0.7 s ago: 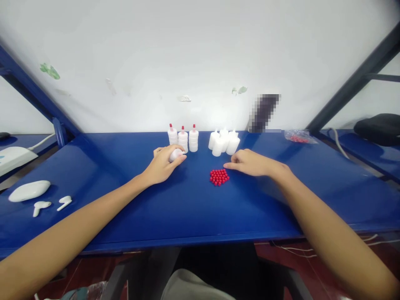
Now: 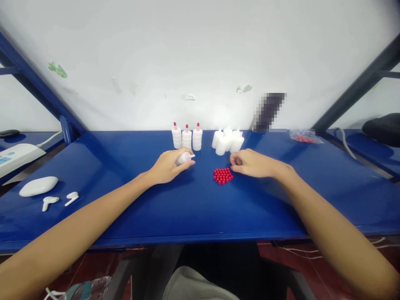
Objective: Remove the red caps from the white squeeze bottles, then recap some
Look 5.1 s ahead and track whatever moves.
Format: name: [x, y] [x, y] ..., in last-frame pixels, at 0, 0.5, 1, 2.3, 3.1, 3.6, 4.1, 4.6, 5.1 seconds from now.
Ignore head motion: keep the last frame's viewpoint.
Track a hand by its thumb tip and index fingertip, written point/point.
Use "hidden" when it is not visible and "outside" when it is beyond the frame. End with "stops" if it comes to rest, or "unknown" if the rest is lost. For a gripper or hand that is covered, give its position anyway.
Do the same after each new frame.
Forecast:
white squeeze bottle: [182, 159] [182, 160] [183, 160] [185, 169] [192, 173] [193, 177] [193, 176] [193, 176] [195, 173]
small red cap: hidden hidden hidden [196, 169] [205, 170] hidden hidden hidden hidden
left hand: [194, 162]/[192, 157] [194, 163]/[192, 158] [195, 164]/[193, 160] [193, 167]/[189, 172] [199, 179]/[203, 170] [199, 178]/[209, 172] [200, 178]/[206, 175] [200, 178]/[206, 174] [202, 179]/[206, 161]
right hand: [234, 169]/[237, 171] [238, 173]/[236, 173] [234, 172]/[232, 174] [236, 151]/[240, 156] [205, 176]/[206, 171] [228, 152]/[234, 165] [232, 166]/[241, 172] [232, 162]/[236, 171] [209, 173]/[211, 178]

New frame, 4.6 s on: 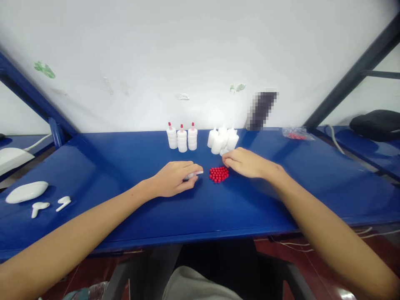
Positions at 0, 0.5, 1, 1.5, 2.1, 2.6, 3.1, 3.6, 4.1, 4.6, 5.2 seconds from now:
white squeeze bottle: [189, 176] [191, 173] [180, 172] [188, 171] [184, 174] [178, 159] [177, 156] [178, 157] [193, 174] [186, 170] [188, 175]
small red cap: hidden hidden [189, 169] [199, 166] hidden hidden hidden hidden hidden [194, 165] [197, 171]
left hand: [196, 178]/[202, 174] [198, 179]/[202, 161] [185, 168]/[186, 177] [197, 176]/[200, 169] [194, 172]/[195, 173] [183, 156]/[184, 165] [183, 153]/[183, 161] [184, 151]/[183, 160] [203, 182]/[206, 168] [198, 170]/[197, 170] [198, 175]/[195, 177]
right hand: [227, 161]/[232, 170] [205, 173]/[207, 178] [233, 146]/[234, 149] [212, 161]/[214, 160] [229, 155]/[238, 162] [236, 177]/[240, 177] [235, 178]/[236, 180] [234, 178]/[238, 179] [207, 173]/[213, 175] [233, 139]/[234, 145] [231, 165]/[236, 168]

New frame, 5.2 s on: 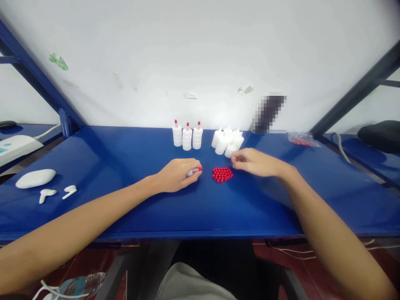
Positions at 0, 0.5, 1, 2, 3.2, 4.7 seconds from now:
small red cap: [200, 169] [200, 171] [204, 176] hidden hidden hidden
left hand: [201, 173]/[197, 175] [200, 175]/[196, 179] [204, 180]/[204, 174] [204, 177]/[210, 174] [206, 183]/[208, 181] [206, 182]/[206, 182]
right hand: [234, 165]/[239, 169] [233, 178]/[236, 174] [212, 174]/[219, 172] [235, 165]/[239, 170] [233, 164]/[235, 171] [237, 170]/[235, 170]

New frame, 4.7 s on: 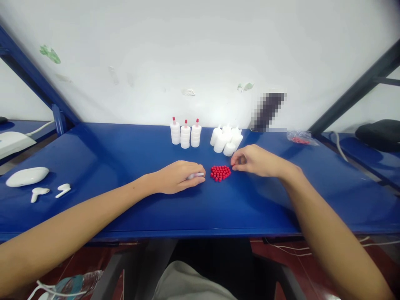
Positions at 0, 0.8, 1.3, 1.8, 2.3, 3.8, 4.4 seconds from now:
white squeeze bottle: [193, 176] [192, 177] [199, 174] [189, 174] [192, 173] [223, 140] hidden
left hand: [204, 181]/[204, 181] [191, 185]/[199, 182] [203, 183]/[206, 175] [201, 181]/[208, 161] [200, 173]/[207, 173] [221, 140]/[223, 139] [239, 133]/[236, 135]
right hand: [236, 168]/[233, 169] [236, 170]/[231, 169] [209, 174]/[216, 172] [212, 163]/[214, 169] [237, 138]/[237, 141] [239, 151]/[241, 153] [242, 163]/[250, 164]

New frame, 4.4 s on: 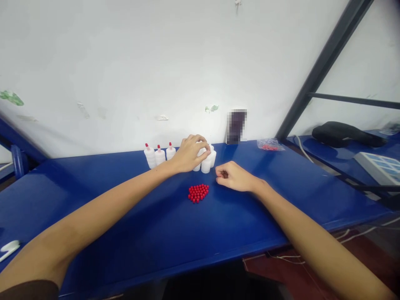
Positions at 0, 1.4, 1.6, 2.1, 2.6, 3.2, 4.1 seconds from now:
white squeeze bottle: [171, 154] [171, 154] [171, 154] [173, 159] [164, 180] [160, 184] [170, 194]
small red cap: [170, 143] [170, 143] [170, 143] [173, 146] [162, 164] [161, 168] [180, 189]
left hand: [210, 152]/[209, 153] [169, 183]/[178, 182] [169, 169]/[171, 151] [177, 162]/[175, 151] [167, 178]/[166, 172] [160, 183]/[164, 174] [176, 200]/[179, 192]
right hand: [219, 180]/[226, 180] [216, 191]/[215, 191] [216, 188]/[215, 191] [213, 190]/[213, 193] [210, 188]/[213, 194] [208, 172]/[214, 177] [188, 179]/[190, 184]

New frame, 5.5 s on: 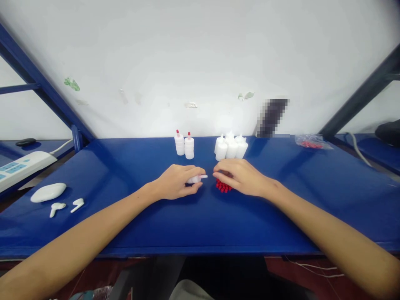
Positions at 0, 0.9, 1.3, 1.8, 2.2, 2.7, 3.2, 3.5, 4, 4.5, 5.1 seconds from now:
white squeeze bottle: [194, 179] [190, 171] [190, 171] [189, 171] [190, 173] [199, 182] [189, 174] [189, 173] [197, 184] [194, 177] [189, 168]
small red cap: hidden hidden hidden hidden hidden hidden [198, 170] [197, 171] [209, 179] hidden hidden
left hand: [200, 184]/[204, 176] [197, 173]/[196, 167] [197, 173]/[197, 168] [196, 174]/[196, 169] [198, 177]/[199, 170] [207, 189]/[206, 178] [201, 176]/[200, 174] [197, 173]/[195, 179] [206, 188]/[206, 185] [198, 179]/[203, 179] [198, 166]/[198, 172]
right hand: [216, 175]/[216, 177] [210, 188]/[214, 189] [210, 190]/[209, 191] [212, 189]/[215, 188] [213, 187]/[216, 188] [210, 181]/[209, 183] [228, 159]/[229, 162] [226, 159]/[228, 157] [207, 187]/[210, 183] [215, 171]/[217, 174] [212, 182]/[211, 181]

